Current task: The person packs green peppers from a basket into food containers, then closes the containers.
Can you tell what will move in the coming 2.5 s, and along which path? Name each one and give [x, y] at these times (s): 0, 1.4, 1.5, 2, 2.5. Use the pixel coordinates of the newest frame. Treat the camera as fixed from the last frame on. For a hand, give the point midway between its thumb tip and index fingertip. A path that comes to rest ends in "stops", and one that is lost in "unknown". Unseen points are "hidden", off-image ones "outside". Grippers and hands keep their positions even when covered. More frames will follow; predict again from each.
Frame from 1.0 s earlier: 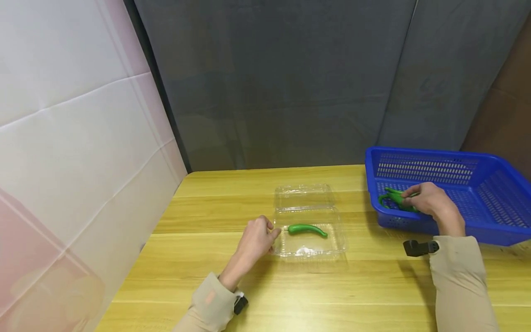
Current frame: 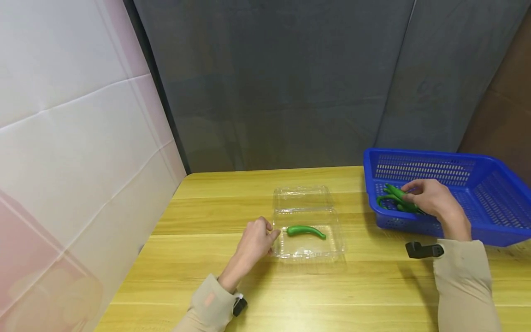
curved green pepper: [398, 193] [386, 190] [384, 189] [377, 190] hidden
right hand: [389, 194] [374, 192] [373, 191] [366, 192] unknown

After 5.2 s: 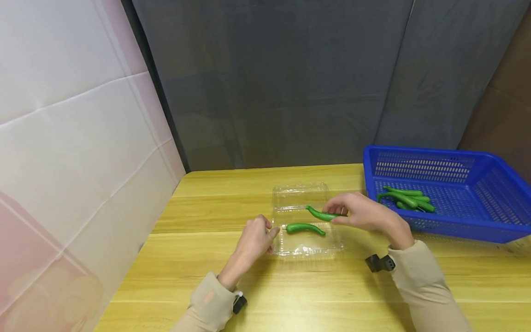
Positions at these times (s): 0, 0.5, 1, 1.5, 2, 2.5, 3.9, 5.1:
curved green pepper: [324, 217] [318, 221] [313, 227] [309, 234] [306, 239] [302, 241] [299, 247] [297, 249]
right hand: [315, 217] [311, 224] [306, 229] [303, 235] [299, 239] [296, 243] [293, 248] [293, 249]

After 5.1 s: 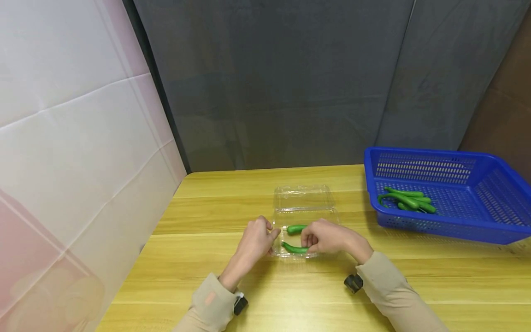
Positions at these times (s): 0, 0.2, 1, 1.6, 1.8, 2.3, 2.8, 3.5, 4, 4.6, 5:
right hand: [295, 250] [293, 251] [293, 251] [294, 242] [295, 237] [299, 227] [304, 217] [313, 205] [320, 197] [333, 189] [340, 187]

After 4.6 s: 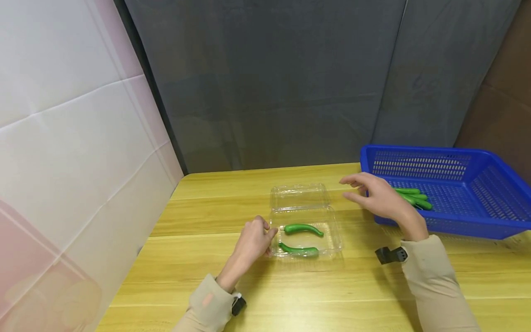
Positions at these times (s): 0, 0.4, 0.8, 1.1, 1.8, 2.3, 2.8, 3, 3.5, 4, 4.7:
right hand: [329, 188] [336, 185] [343, 183] [347, 183] [355, 184] [361, 184] [368, 184] [370, 185] [377, 188] [383, 190] [384, 193]

